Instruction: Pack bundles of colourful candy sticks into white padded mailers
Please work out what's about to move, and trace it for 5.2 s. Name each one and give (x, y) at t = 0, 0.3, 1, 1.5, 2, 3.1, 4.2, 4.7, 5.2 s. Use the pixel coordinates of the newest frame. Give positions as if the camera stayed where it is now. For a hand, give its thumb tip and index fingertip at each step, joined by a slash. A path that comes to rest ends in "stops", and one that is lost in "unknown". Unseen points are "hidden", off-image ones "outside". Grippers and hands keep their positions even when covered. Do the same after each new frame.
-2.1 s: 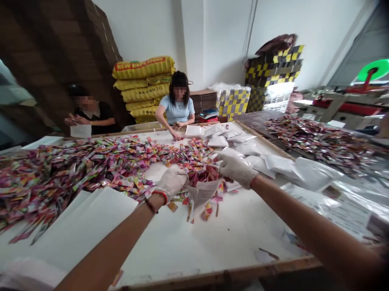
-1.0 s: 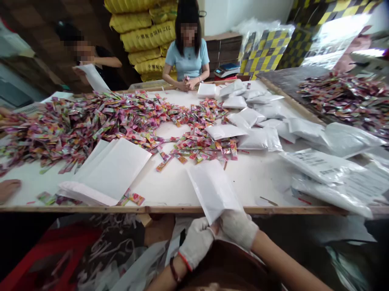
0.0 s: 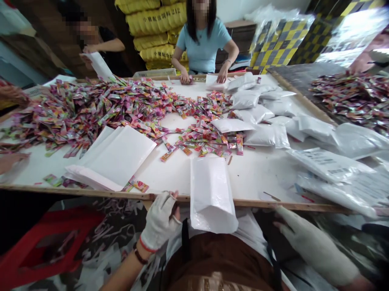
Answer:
white padded mailer: (211, 194) (211, 190) (210, 181) (201, 178) (214, 167) hidden hidden hidden hidden
left hand: (181, 207)/(181, 195) (195, 211)/(207, 204) (195, 197)/(190, 203) (199, 197)/(199, 177) (182, 153)/(182, 147) (193, 179)/(194, 167) (210, 180)/(209, 180) (211, 164)/(209, 163) (192, 172)/(193, 169)
right hand: (275, 219)/(268, 206) (232, 214)/(221, 212) (230, 196)/(237, 198) (235, 164)/(229, 162) (223, 160)/(223, 166) (265, 170)/(259, 167) (248, 159)/(241, 158) (224, 165)/(225, 163) (222, 169)/(216, 160)

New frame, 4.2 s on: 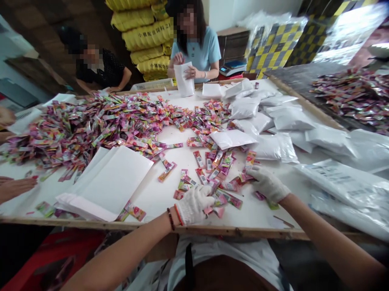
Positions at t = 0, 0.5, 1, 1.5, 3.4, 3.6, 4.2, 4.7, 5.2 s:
bundle of colourful candy sticks: (222, 194) (219, 185) (219, 187) (212, 173) (230, 193) (233, 193) (211, 187) (216, 197) (202, 176)
small handful of candy sticks: hidden hidden (192, 196) (189, 186) (190, 212) (179, 191) (172, 174) (177, 185) (192, 173)
left hand: (211, 207)/(210, 206) (211, 186)/(209, 184) (191, 198)/(192, 194) (187, 192)/(192, 182) (187, 217)/(189, 210) (179, 198)/(180, 194) (172, 184)/(170, 179) (174, 193)/(175, 189) (191, 172)/(193, 171)
right hand: (252, 178)/(245, 177) (226, 185)/(227, 182) (224, 190)/(217, 180) (209, 177)/(213, 172) (234, 198)/(233, 197) (236, 198)/(228, 191) (214, 192)/(209, 186) (219, 200)/(212, 198) (205, 182)/(203, 179)

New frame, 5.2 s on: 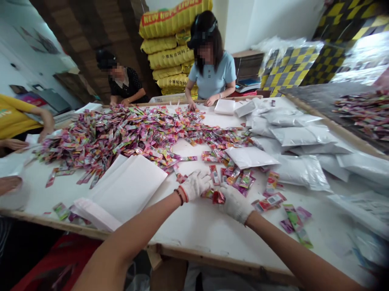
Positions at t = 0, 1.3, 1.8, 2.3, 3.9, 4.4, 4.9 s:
white padded mailer: (131, 190) (131, 190) (164, 197) (196, 204) (190, 213) (225, 200) (225, 172)
bundle of colourful candy sticks: (219, 196) (225, 220) (230, 221) (234, 222) (236, 207) (237, 181) (235, 150)
left hand: (206, 190)/(208, 188) (206, 196)/(213, 196) unknown
right hand: (222, 203)/(219, 199) (216, 217)/(217, 208) unknown

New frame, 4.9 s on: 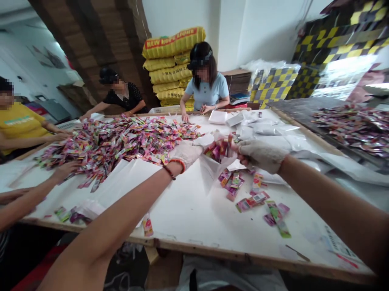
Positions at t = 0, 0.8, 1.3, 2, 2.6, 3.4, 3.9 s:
white padded mailer: (213, 168) (222, 236) (213, 232) (208, 244) (207, 228) (239, 157) (306, 133)
right hand: (231, 149)/(237, 151) (256, 290)/(242, 288) (229, 275)/(219, 273) unknown

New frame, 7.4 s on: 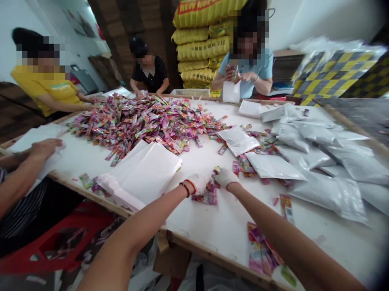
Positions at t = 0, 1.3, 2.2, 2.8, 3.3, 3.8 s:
bundle of colourful candy sticks: (216, 174) (283, 199) (274, 230) (301, 280) (248, 187) (256, 210)
handful of pink candy sticks: (208, 191) (270, 226) (255, 243) (250, 257) (218, 196) (211, 189)
left hand: (206, 191)/(206, 186) (271, 226)/(265, 222) (253, 244)/(250, 244) (259, 254)/(251, 250) (216, 204)/(217, 193) (209, 196)/(208, 184)
right hand: (213, 175)/(217, 175) (286, 205)/(289, 205) (279, 238)/(276, 228) (306, 282)/(301, 273) (251, 192)/(250, 188) (256, 210)/(255, 206)

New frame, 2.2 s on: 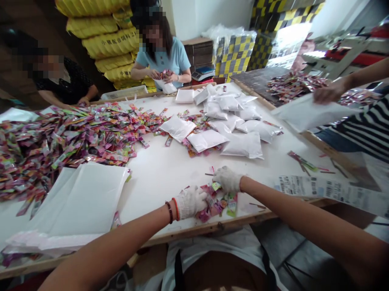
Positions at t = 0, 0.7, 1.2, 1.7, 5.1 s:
white padded mailer: (91, 204) (91, 204) (91, 204) (91, 204) (169, 189)
bundle of colourful candy sticks: (216, 188) (235, 211) (191, 166) (201, 180) (195, 196)
handful of pink candy sticks: (205, 205) (203, 217) (172, 185) (166, 183) hidden
left hand: (203, 207)/(202, 208) (208, 212)/(204, 212) (172, 193)/(171, 183) (165, 190)/(162, 180) (192, 194)/(193, 192)
right hand: (220, 191)/(217, 185) (237, 210)/(235, 206) (194, 169)/(193, 166) (200, 180)/(200, 178) (200, 201)/(193, 182)

